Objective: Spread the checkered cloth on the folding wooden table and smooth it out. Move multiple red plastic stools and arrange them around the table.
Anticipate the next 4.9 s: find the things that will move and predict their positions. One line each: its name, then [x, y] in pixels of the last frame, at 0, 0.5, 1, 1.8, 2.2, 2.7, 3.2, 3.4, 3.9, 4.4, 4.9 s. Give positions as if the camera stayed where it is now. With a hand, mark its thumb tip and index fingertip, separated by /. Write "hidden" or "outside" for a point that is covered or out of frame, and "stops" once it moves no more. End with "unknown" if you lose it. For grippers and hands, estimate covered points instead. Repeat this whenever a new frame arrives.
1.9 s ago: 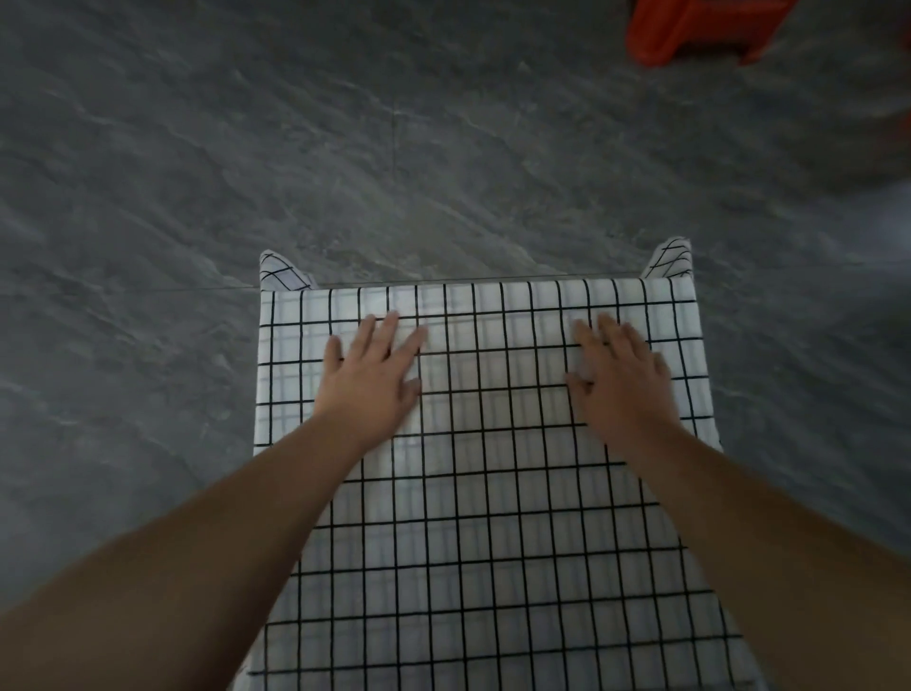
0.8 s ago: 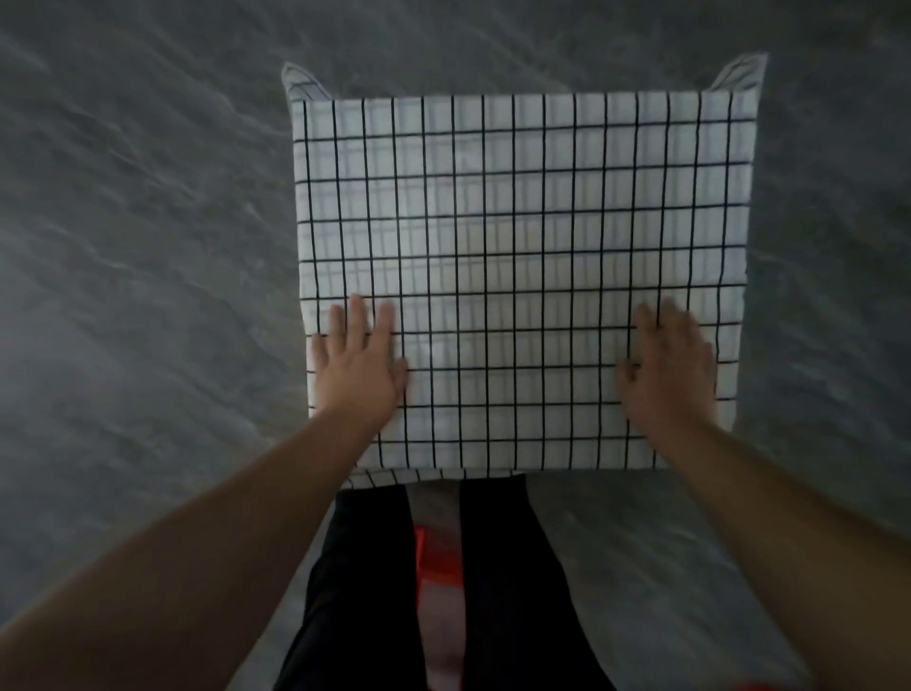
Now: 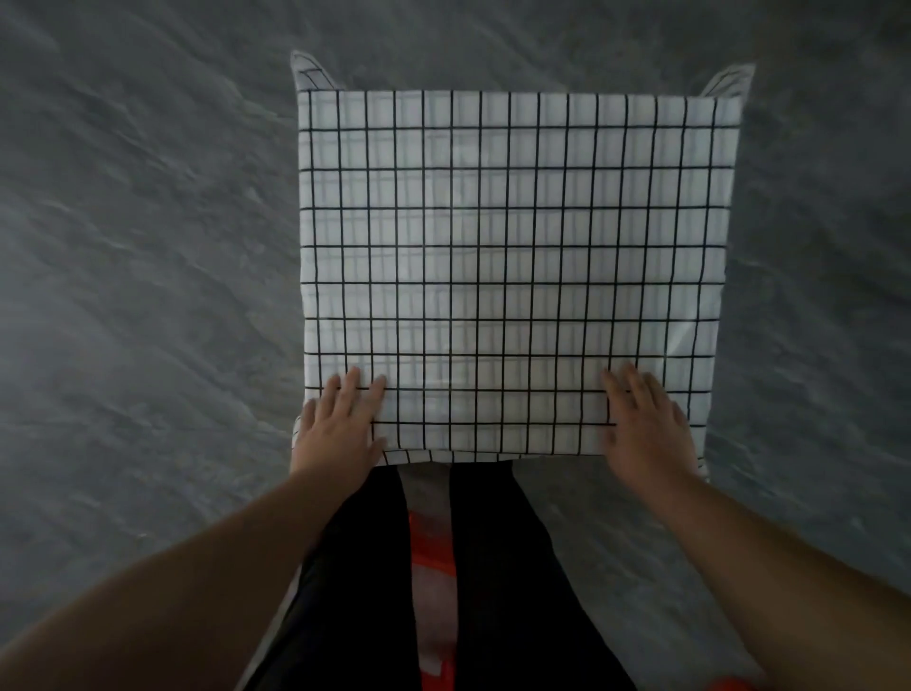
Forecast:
red plastic stool: [431, 553] [431, 553] [431, 553] [431, 553] [431, 553] [431, 553] [431, 553] [431, 553] [431, 553] [408, 559] [422, 579]
left hand: [383, 431]/[374, 370] [306, 331]/[274, 232] unknown
right hand: [608, 425]/[613, 366] [673, 348]/[702, 239] unknown

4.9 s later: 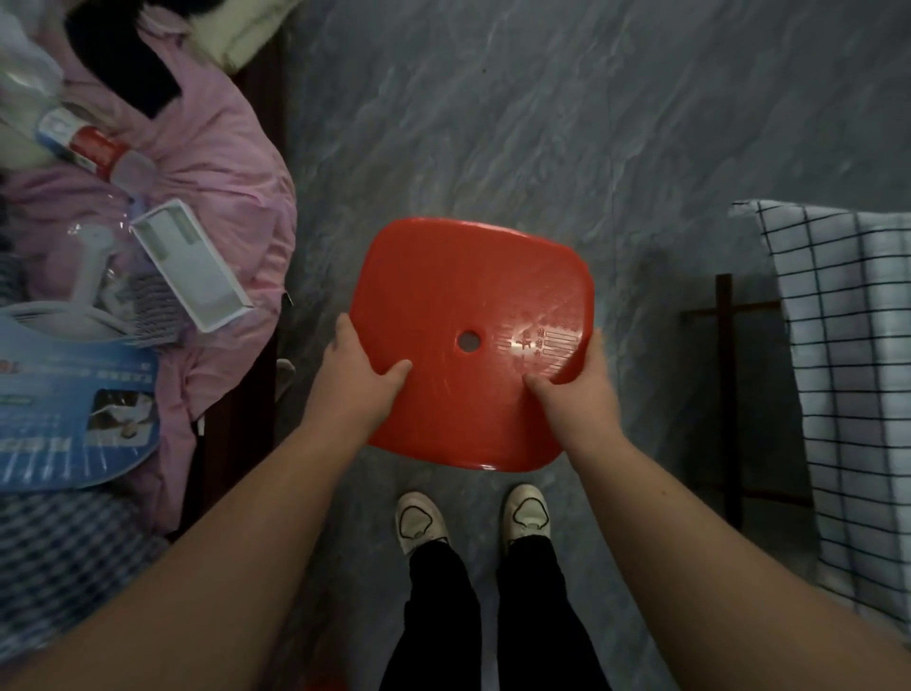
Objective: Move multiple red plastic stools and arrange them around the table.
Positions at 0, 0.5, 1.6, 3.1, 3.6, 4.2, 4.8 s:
red plastic stool: [470, 342] [580, 397] [648, 420] [759, 436] stops
left hand: [406, 359]/[348, 317] [560, 450]/[487, 407] [632, 489]/[580, 438] unknown
right hand: [528, 374]/[586, 325] [697, 446]/[763, 376] [802, 483]/[786, 432] unknown

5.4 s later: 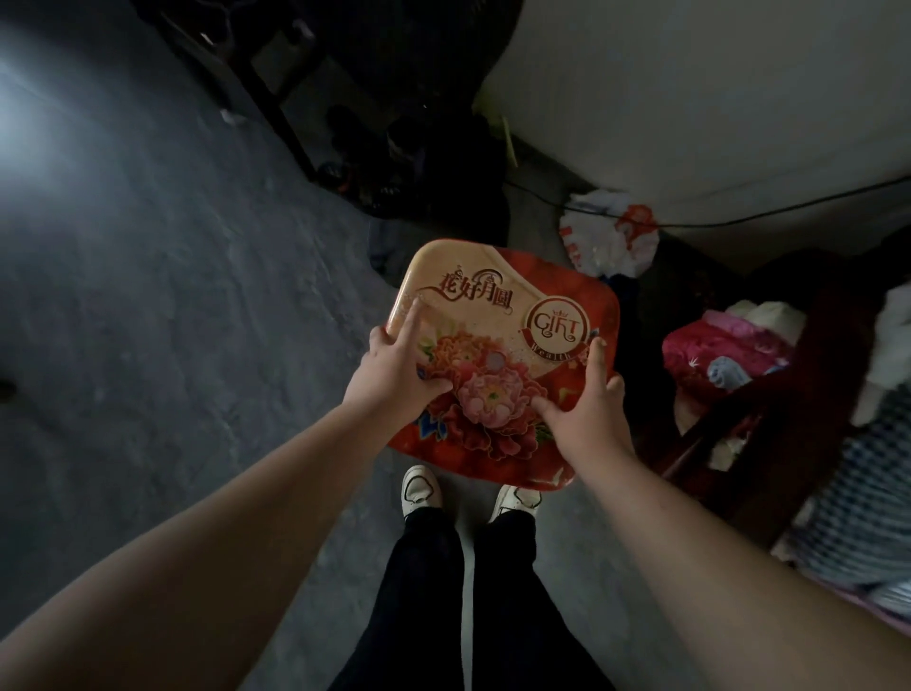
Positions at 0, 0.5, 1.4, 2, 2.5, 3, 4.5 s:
red stool with floral printed seat: [498, 363] [382, 443] hidden hidden outside outside hidden
left hand: [448, 382]/[417, 296] [284, 512]/[130, 355] unknown
right hand: [535, 395]/[601, 332] [479, 487]/[596, 313] unknown

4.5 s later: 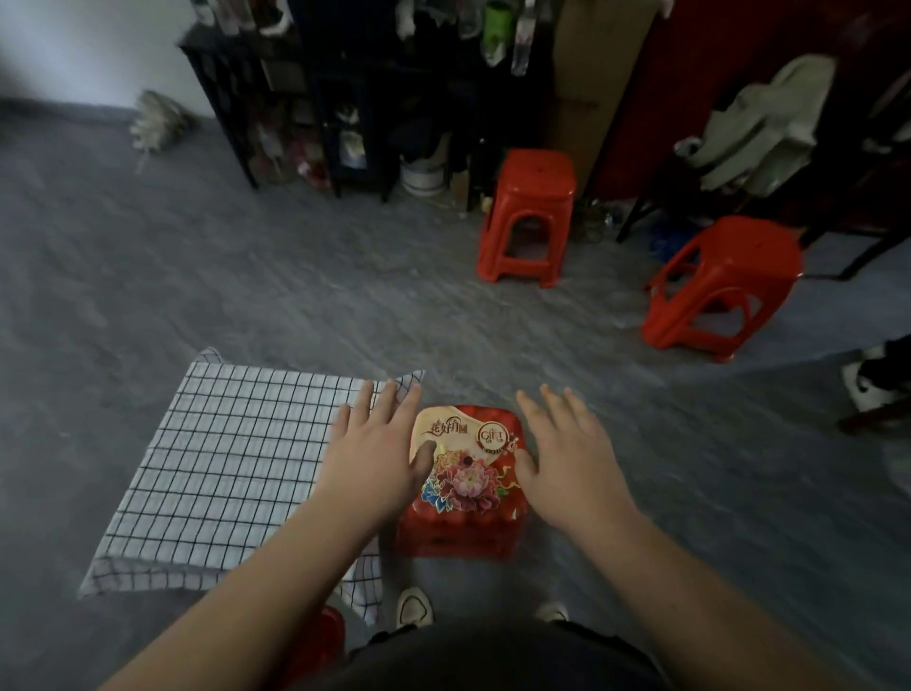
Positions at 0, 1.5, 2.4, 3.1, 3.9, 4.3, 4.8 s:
red plastic stool: [730, 279] [730, 279] [730, 279] [728, 275] [778, 168] [744, 160] [619, 172]
left hand: [432, 435]/[413, 379] [849, 237]/[837, 206] [815, 196]/[802, 180] [743, 255]/[732, 228] [821, 142]/[794, 108] [799, 131]/[762, 99] [678, 144]/[626, 125]
right hand: [516, 445]/[523, 384] outside [866, 204]/[867, 188] [774, 255]/[788, 237] [862, 132]/[871, 103] [836, 118]/[830, 87] [697, 126]/[676, 90]

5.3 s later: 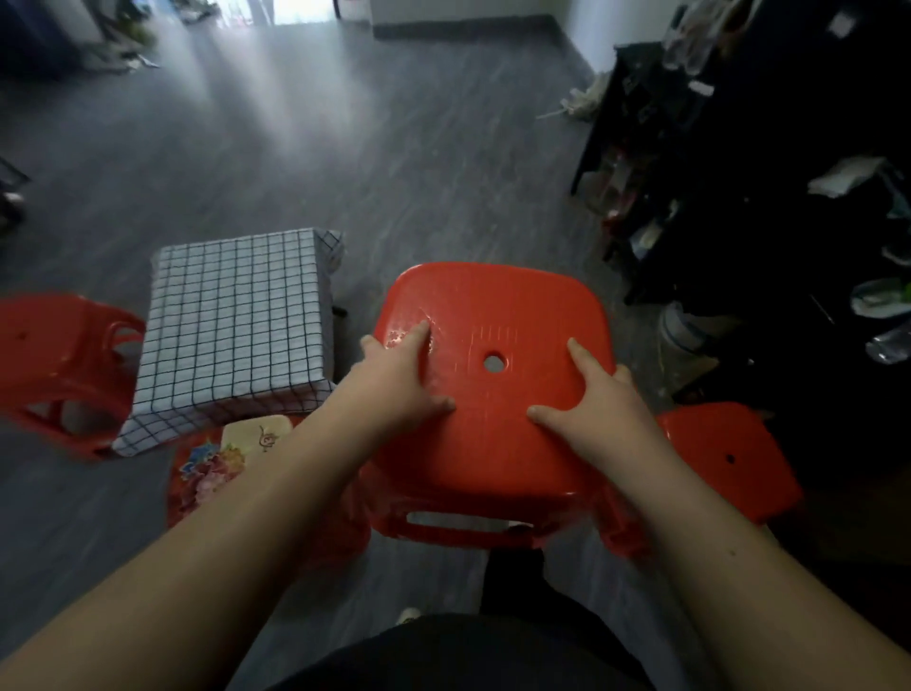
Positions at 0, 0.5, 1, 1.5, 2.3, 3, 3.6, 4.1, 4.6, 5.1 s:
red plastic stool: [492, 370] [459, 254] [407, 240] [404, 283] [413, 290] stops
left hand: [453, 401]/[424, 314] [446, 252]/[399, 197] [373, 218]/[342, 183] [378, 267]/[359, 241] [359, 248]/[345, 236] [367, 140]/[355, 111] [658, 192]/[662, 150] [854, 305]/[878, 272] [774, 387]/[794, 375] [708, 445]/[735, 415]
right hand: [525, 405]/[572, 333] [498, 240]/[518, 181] [412, 212]/[432, 175] [408, 264]/[422, 237] [413, 238]/[417, 226] [436, 151]/[449, 122] [734, 227]/[771, 198] outside [810, 457]/[851, 464] [731, 478]/[780, 497]

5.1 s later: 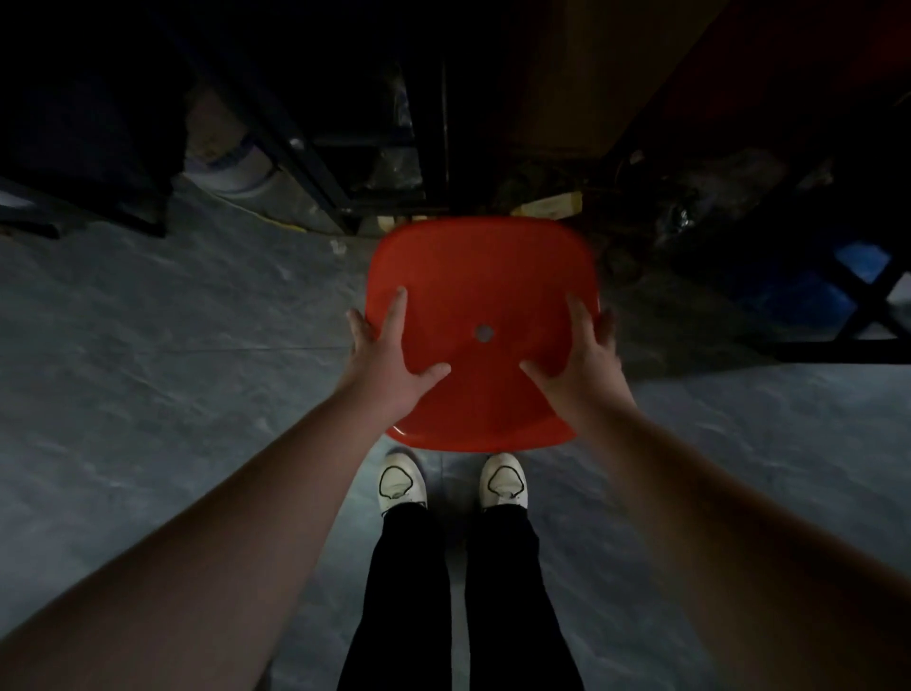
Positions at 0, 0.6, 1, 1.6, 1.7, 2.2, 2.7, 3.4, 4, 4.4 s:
red plastic stool: [484, 333] [479, 352] hidden hidden hidden hidden hidden hidden hidden hidden
left hand: [447, 368]/[398, 282] [393, 416]/[307, 251] unknown
right hand: [519, 359]/[572, 285] [557, 438]/[673, 273] unknown

